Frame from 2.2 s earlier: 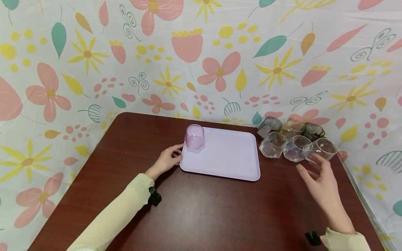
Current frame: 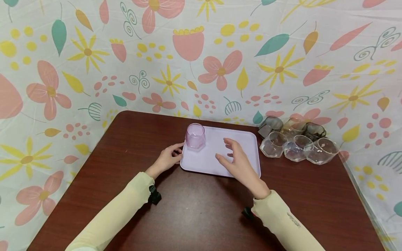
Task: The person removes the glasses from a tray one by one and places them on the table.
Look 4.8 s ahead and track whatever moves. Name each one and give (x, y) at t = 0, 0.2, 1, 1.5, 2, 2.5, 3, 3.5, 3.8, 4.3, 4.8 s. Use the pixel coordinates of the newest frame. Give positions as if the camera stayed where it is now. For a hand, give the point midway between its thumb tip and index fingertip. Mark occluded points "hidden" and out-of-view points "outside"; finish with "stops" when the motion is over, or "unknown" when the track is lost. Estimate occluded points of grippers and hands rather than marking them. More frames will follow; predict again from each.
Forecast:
translucent purple glass: (195, 137) (195, 137) (195, 137) (195, 136) (195, 137) (198, 141) (208, 149) (225, 155) (235, 159) (252, 163) (273, 164)
right hand: (227, 147) (222, 144) (208, 135) (203, 133) (201, 133) (204, 136) (214, 143) (232, 151) (242, 155) (259, 159) (280, 160)

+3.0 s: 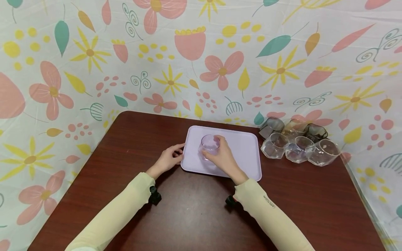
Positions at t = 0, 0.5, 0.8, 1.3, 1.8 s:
translucent purple glass: (209, 149) (226, 156) (235, 160) (253, 164) (274, 165)
right hand: (215, 144) (233, 152) (243, 156) (260, 161) (281, 161)

